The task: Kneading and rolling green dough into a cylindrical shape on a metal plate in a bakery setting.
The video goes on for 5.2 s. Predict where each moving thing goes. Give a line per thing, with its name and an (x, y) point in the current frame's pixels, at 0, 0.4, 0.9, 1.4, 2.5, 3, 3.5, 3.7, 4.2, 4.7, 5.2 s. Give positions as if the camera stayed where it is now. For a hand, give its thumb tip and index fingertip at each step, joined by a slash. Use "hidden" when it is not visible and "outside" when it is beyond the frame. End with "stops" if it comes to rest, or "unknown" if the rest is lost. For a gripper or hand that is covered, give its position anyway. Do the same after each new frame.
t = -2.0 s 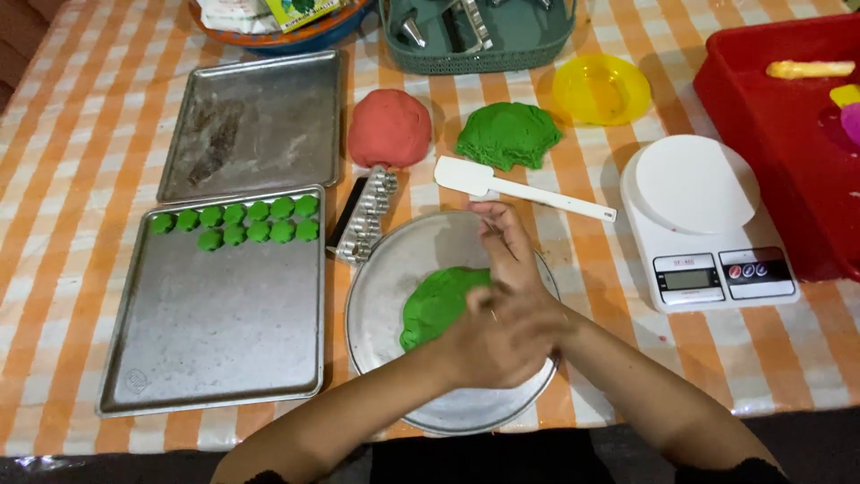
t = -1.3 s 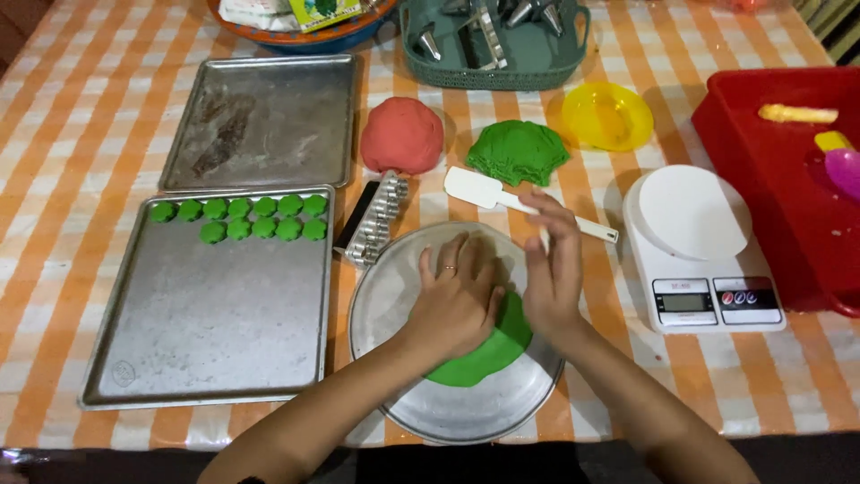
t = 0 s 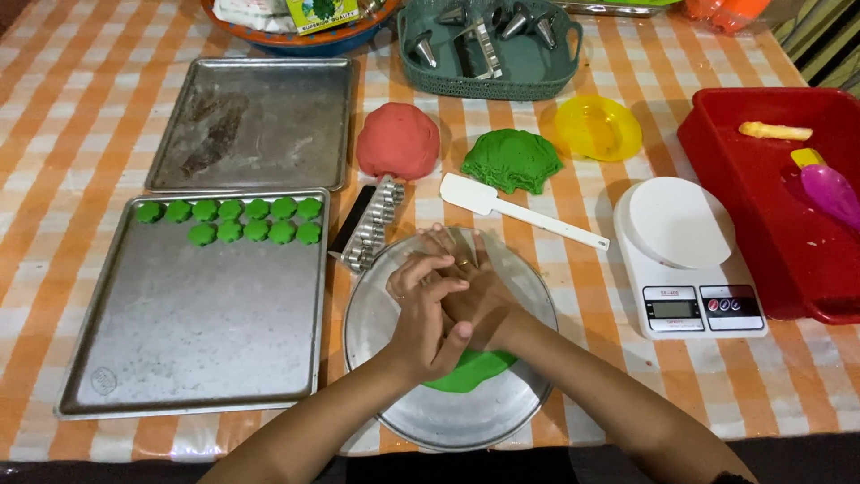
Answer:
smooth piece of green dough: (464, 342) (470, 338) (469, 337) (469, 339) (461, 339) (461, 339) (461, 339) (461, 339) (468, 332) (465, 336) (467, 362)
left hand: (471, 327)/(464, 287) (467, 320)/(463, 285) (460, 372)/(459, 317) (452, 378)/(451, 322) (461, 325)/(437, 281) (377, 246)/(374, 231) (390, 250)/(393, 233) (401, 253)/(407, 235) (473, 359)/(443, 281) (465, 365)/(448, 280) (459, 341)/(461, 324)
right hand: (425, 316)/(410, 261) (475, 275)/(466, 232) (417, 349)/(403, 295) (415, 356)/(410, 307) (475, 312)/(465, 259) (380, 269)/(384, 233) (399, 262)/(396, 220) (410, 252)/(402, 210) (487, 339)/(474, 259) (486, 353)/(473, 280) (483, 337)/(469, 326)

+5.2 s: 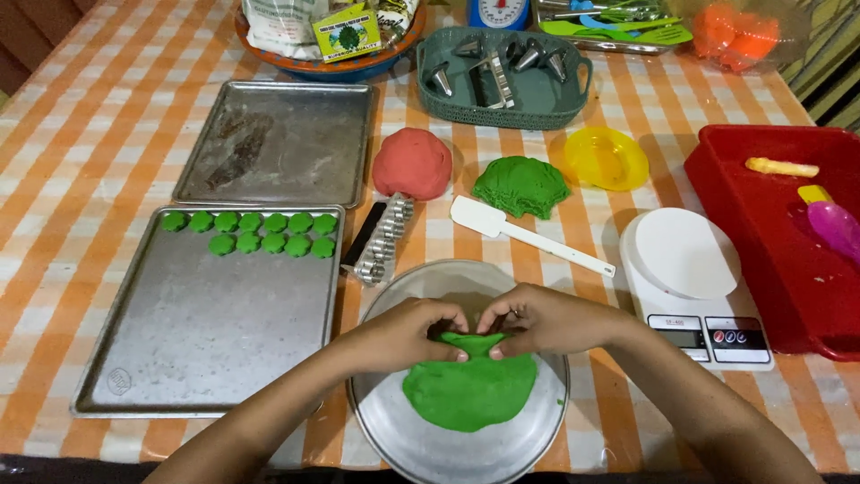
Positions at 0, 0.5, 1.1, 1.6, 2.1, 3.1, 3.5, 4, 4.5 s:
smooth piece of green dough: (469, 379) (468, 287) (460, 338) (465, 339) (461, 363) (462, 358) (462, 351) stops
round metal plate: (458, 372) (461, 350) (460, 351) (460, 351) (457, 371) (461, 364) stops
left hand: (463, 359)/(465, 342) (454, 310)/(469, 307) (453, 405)/(444, 385) (442, 358)/(427, 297) (440, 336)/(442, 317) (453, 413)/(451, 406) (444, 394)/(439, 383) (473, 417)/(484, 407) (455, 399)/(457, 390)
right hand: (486, 356)/(472, 345) (507, 327)/(487, 315) (499, 401)/(495, 381) (496, 376)/(496, 297) (484, 347)/(482, 324) (496, 408)/(491, 395) (499, 388)/(499, 365) (502, 383)/(498, 366) (485, 390)/(486, 367)

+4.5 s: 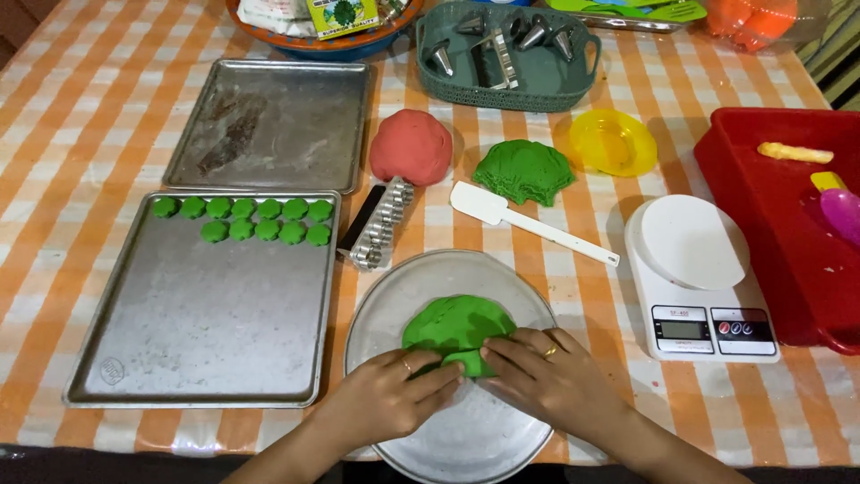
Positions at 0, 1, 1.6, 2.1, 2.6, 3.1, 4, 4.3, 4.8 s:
smooth piece of green dough: (460, 335) (456, 317) (461, 310) (452, 317) (455, 310) (457, 306) (456, 303) (457, 300) (456, 292)
left hand: (453, 388)/(455, 379) (451, 365)/(460, 344) (443, 338)/(450, 308) (457, 343)/(454, 277) (446, 331)/(462, 314) (458, 340)/(455, 305) (453, 321)/(456, 295) (449, 315)/(446, 290) (452, 320)/(446, 264)
right hand: (483, 379)/(485, 356) (468, 354)/(454, 332) (470, 347)/(463, 316) (446, 354)/(448, 290) (459, 345)/(445, 291) (461, 341)/(457, 304) (454, 324)/(454, 289) (457, 316)/(452, 282) (459, 306)/(455, 271)

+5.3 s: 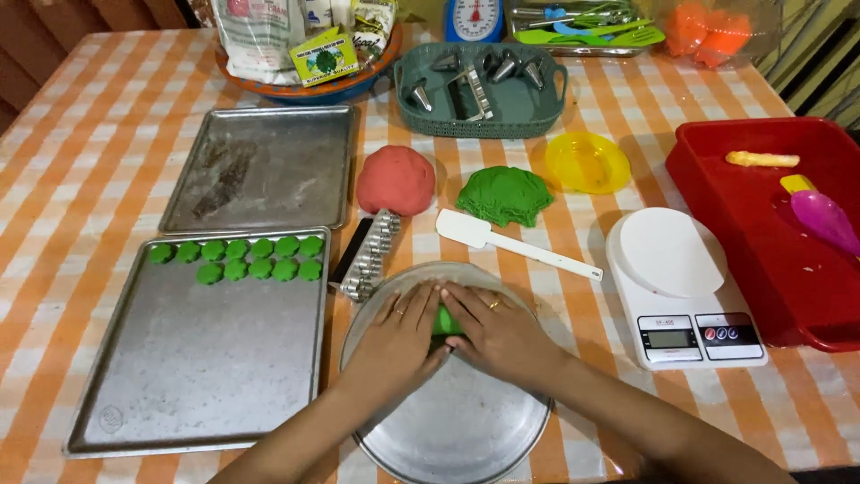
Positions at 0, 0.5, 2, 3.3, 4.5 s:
smooth piece of green dough: (445, 320) (447, 306) (444, 348) (434, 336) (447, 332)
left hand: (453, 345)/(439, 290) (452, 337)/(439, 280) (450, 366)/(439, 312) (439, 345)/(433, 317) (431, 342)/(422, 338)
right hand: (445, 340)/(443, 293) (444, 329)/(438, 281) (443, 369)/(443, 331) (435, 333)/(440, 331) (466, 333)/(472, 325)

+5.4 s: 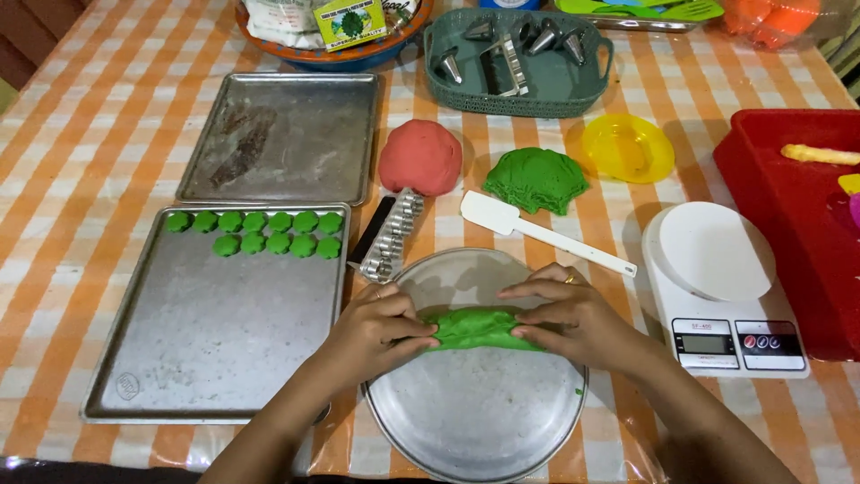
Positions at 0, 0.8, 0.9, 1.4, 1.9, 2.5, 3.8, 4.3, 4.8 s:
round metal plate: (476, 364) (476, 364) (476, 364) (477, 349) (476, 347) (476, 344) (481, 336) stops
left hand: (437, 339)/(437, 333) (486, 365)/(481, 301) (486, 358)/(476, 296) (486, 326)/(500, 318) (478, 372)/(497, 325) (474, 401)/(487, 330) (479, 380)/(488, 335) stops
right hand: (511, 333)/(513, 325) (518, 368)/(509, 310) (516, 360)/(514, 324) (488, 383)/(516, 370) (480, 397)/(488, 366) (483, 389)/(477, 353) (486, 369)/(479, 356) stops

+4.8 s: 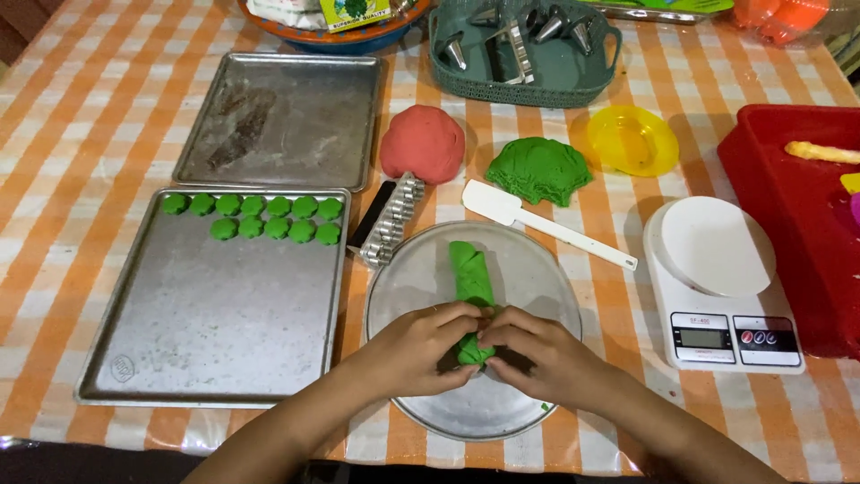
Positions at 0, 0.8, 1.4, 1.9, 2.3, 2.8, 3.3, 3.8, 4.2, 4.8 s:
smooth piece of green dough: (473, 302) (472, 303) (475, 301) (481, 288) (471, 342) (487, 312) (485, 317) (489, 320) (483, 326) (481, 322)
round metal plate: (474, 329) (474, 329) (474, 329) (474, 329) (474, 329) (474, 329) (474, 329) (474, 329) (490, 312) (487, 308)
left hand: (475, 369)/(488, 329) (477, 359)/(465, 355) (466, 344)/(457, 328) (468, 320)/(480, 284) (466, 375)/(476, 282) (477, 360)/(476, 293) (490, 370)/(483, 323) (482, 357)/(487, 340) (476, 395)/(485, 370) (472, 390)/(463, 372)
right hand: (485, 362)/(479, 346) (483, 362)/(487, 361) (502, 344)/(503, 320) (472, 352)/(485, 284) (520, 370)/(489, 309) (513, 324)/(507, 276) (493, 339)/(495, 334) (498, 340)/(501, 333) (493, 398)/(491, 358) (496, 389)/(489, 355)

